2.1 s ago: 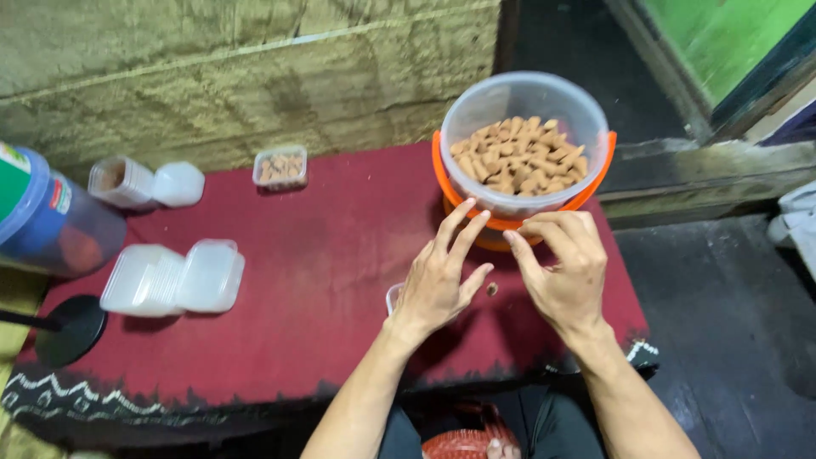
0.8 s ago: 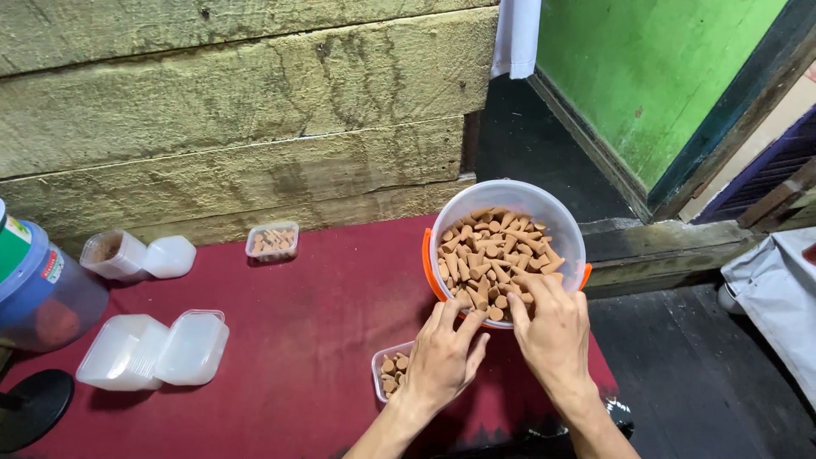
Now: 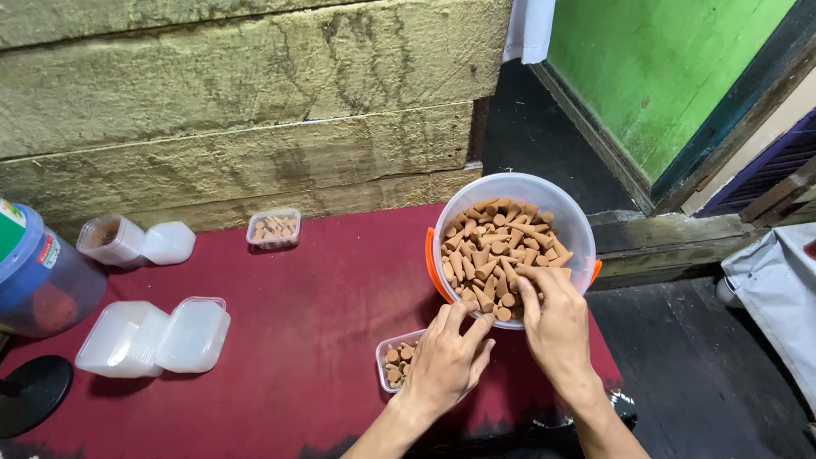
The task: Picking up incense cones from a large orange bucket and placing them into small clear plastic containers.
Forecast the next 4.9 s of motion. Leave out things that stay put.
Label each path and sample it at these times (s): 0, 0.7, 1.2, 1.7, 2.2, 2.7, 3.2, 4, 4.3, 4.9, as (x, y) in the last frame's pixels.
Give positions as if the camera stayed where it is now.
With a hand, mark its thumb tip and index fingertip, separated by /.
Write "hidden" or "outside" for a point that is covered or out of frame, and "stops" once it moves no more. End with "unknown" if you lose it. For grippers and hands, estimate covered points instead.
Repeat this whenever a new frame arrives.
clear bucket with orange handle: (513, 251) (509, 249) (506, 236) (505, 229) (512, 227) stops
brown incense cone: hidden (524, 269) (505, 278) (505, 281) (485, 293) (444, 328) hidden hidden hidden hidden
left hand: (490, 339)/(491, 313) (487, 340)/(487, 313) (479, 329)/(487, 282) (481, 315)/(489, 259) (469, 315)/(467, 268) (414, 347)/(410, 343) (406, 366)/(408, 346) (414, 374)/(414, 345) (412, 375)/(414, 346) (413, 376)/(418, 356)
right hand: (519, 281)/(517, 271) (520, 281)/(525, 254) (504, 289)/(507, 274) (499, 288)/(504, 272) (483, 302)/(490, 284) (452, 330)/(446, 325) (437, 353)/(425, 342) (427, 357)/(420, 348) (429, 363)/(425, 355) (430, 360)/(428, 355)

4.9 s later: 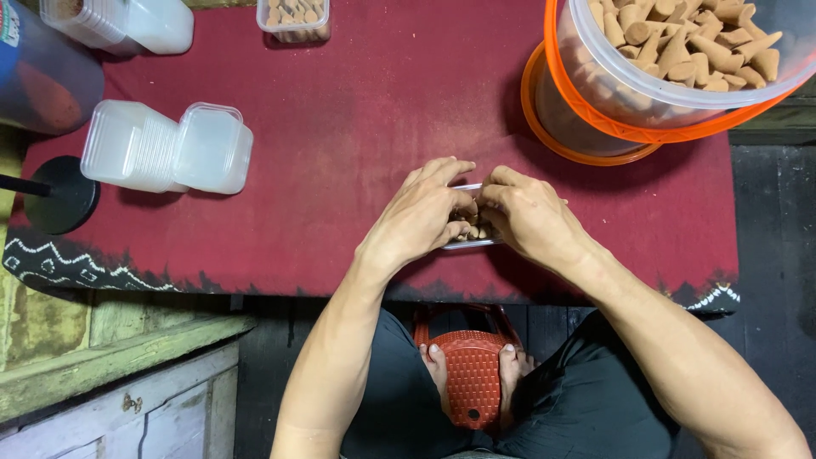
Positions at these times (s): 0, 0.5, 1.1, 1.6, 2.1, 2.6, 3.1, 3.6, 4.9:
clear bucket with orange handle: (678, 38) (678, 38) (678, 38) (678, 38) (678, 38) (678, 38) (686, 24) (691, 64) (668, 120)
left hand: (464, 234)/(473, 211) (466, 232)/(473, 214) (466, 233)/(471, 208) (461, 230)/(467, 201) (489, 184)/(501, 146) (608, 176)/(660, 103) (629, 171)/(673, 83) (638, 201)/(647, 165) (631, 244)/(607, 239)
right hand: (487, 216)/(486, 210) (489, 211)/(487, 217) (495, 214)/(489, 215) (487, 212)/(486, 218) (511, 194)/(513, 186) (653, 152)/(673, 125) (720, 127)/(801, 68) (722, 143)/(767, 116) (729, 112)/(717, 101)

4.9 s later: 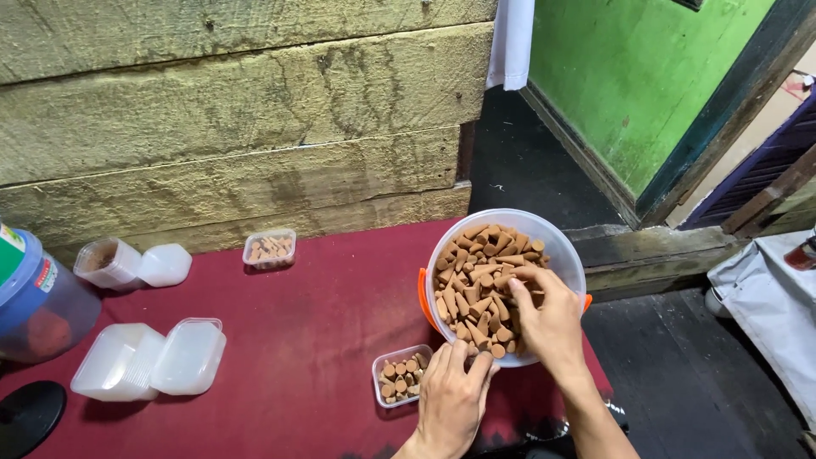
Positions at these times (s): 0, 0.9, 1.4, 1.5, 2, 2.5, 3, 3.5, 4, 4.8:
clear bucket with orange handle: (504, 287) (505, 290) (505, 289) (505, 291) (507, 296) (510, 297) (511, 297) (503, 274) (493, 250) (496, 241)
brown incense cone: hidden hidden hidden hidden hidden hidden (512, 273) (510, 295) (518, 292) (485, 307)
left hand: (497, 361)/(484, 362) (494, 364)/(483, 365) (490, 363)/(479, 364) (490, 365)/(480, 364) (496, 369)/(482, 369) (492, 370)/(480, 371) (495, 370)/(480, 371) (490, 343)/(479, 343) (477, 314)/(478, 290) (452, 322)/(456, 292)
right hand: (514, 280)/(511, 275) (517, 275)/(513, 262) (499, 286)/(498, 276) (491, 278)/(498, 276) (496, 268)/(491, 259) (488, 274)/(493, 274) (501, 267)/(500, 263) (529, 283)/(520, 282) (517, 301)/(510, 291) (482, 304)/(480, 300)

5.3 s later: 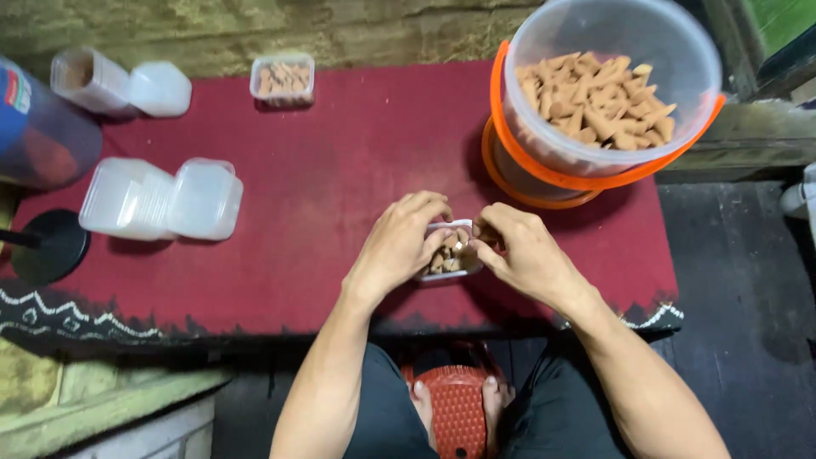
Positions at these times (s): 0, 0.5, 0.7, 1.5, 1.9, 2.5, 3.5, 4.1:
brown incense cone: (486, 235) (452, 244) hidden hidden hidden hidden hidden hidden
left hand: (445, 233)/(450, 218) (430, 265)/(433, 248) (440, 269)/(433, 258) (448, 273)/(435, 258) (440, 274)/(434, 257) (437, 269)/(435, 258) (431, 260)/(433, 240) (429, 264)/(433, 242)
right hand: (475, 244)/(479, 234) (457, 268)/(450, 247) (453, 271)/(445, 251) (449, 267)/(447, 259) (453, 264)/(447, 261) (450, 264)/(445, 262) (455, 260)/(460, 253) (454, 259)/(459, 250)

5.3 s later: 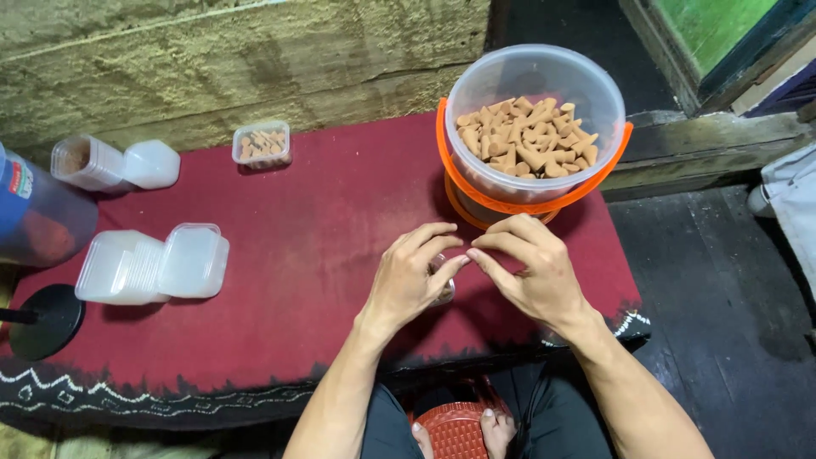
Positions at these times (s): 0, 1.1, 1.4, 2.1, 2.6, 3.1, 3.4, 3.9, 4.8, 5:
clear bucket with orange handle: (533, 125) (532, 143) (535, 151) (527, 173) (524, 181) (526, 192) (529, 190) (526, 190) (526, 165) (524, 165)
left hand: (462, 259)/(461, 249) (508, 242)/(518, 193) (523, 247)/(518, 217) (520, 268)/(500, 259) (510, 274)/(496, 268) (510, 284)/(495, 284) (518, 286)/(504, 286) (521, 280)/(510, 272) (513, 262)/(508, 242) (512, 263)/(506, 246)
right hand: (471, 253)/(472, 246) (518, 226)/(551, 176) (531, 226)/(556, 187) (519, 238)/(529, 222) (531, 221)/(544, 209) (497, 186)/(501, 167) (484, 178)/(489, 171) (550, 186)/(547, 180) (555, 193)/(557, 175) (561, 194)/(561, 177)

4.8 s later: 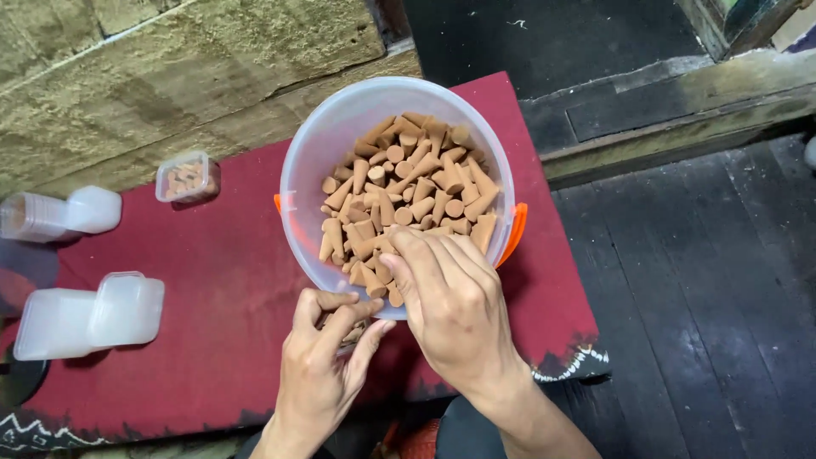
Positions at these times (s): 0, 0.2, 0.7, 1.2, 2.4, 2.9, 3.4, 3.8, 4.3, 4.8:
clear bucket with orange handle: (399, 199) (399, 199) (407, 210) (397, 220) (386, 230) (385, 234) stops
left hand: (384, 325)/(376, 302) (387, 324)/(376, 306) (396, 335)/(383, 316) (387, 341)/(375, 327) (384, 344)/(368, 334) (384, 347)/(367, 338) (385, 348)/(366, 339) (387, 347)/(367, 342) stops
right hand: (387, 257)/(391, 232) (393, 259)/(395, 234) (405, 251)/(408, 235) (405, 261)/(409, 237) (392, 263)/(393, 241) (392, 265)/(393, 244) (385, 266)/(386, 247) (395, 265)/(396, 240) stops

